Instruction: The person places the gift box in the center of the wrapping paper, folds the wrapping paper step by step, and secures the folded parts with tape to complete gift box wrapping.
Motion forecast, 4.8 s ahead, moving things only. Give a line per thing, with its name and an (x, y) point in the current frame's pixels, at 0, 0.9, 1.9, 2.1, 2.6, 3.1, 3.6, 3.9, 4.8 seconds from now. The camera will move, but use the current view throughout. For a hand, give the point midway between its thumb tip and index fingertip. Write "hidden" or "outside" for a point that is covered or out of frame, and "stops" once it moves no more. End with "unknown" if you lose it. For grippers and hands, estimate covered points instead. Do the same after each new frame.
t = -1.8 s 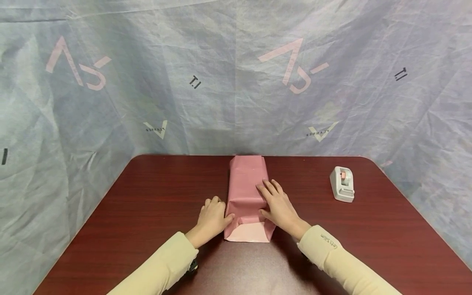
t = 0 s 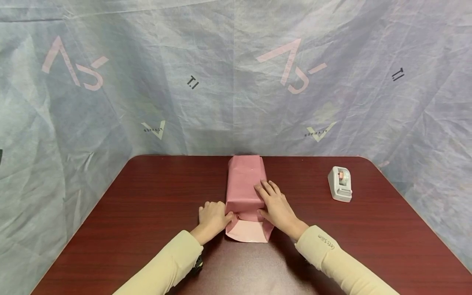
left hand: (229, 217) (227, 225) (239, 198) stops

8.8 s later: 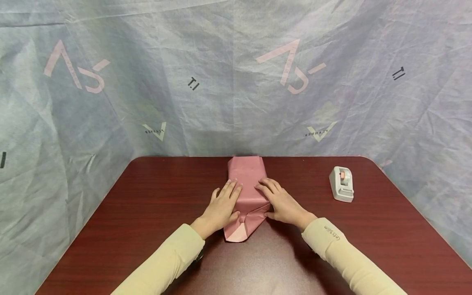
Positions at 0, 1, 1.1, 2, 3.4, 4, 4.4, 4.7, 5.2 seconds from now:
left hand: (241, 199) (244, 201) (245, 201) (244, 202) (244, 202) (243, 199) (232, 197) (231, 203) (229, 193)

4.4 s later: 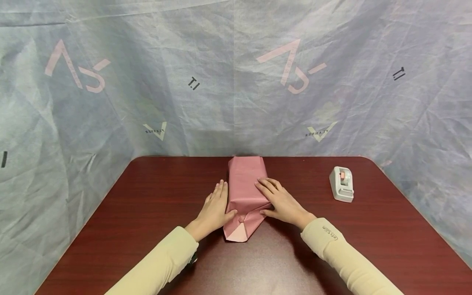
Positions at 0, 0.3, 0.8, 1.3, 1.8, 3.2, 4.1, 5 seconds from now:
left hand: (232, 197) (231, 203) (229, 193) (233, 202) (237, 203) (244, 203) (246, 200) (244, 197)

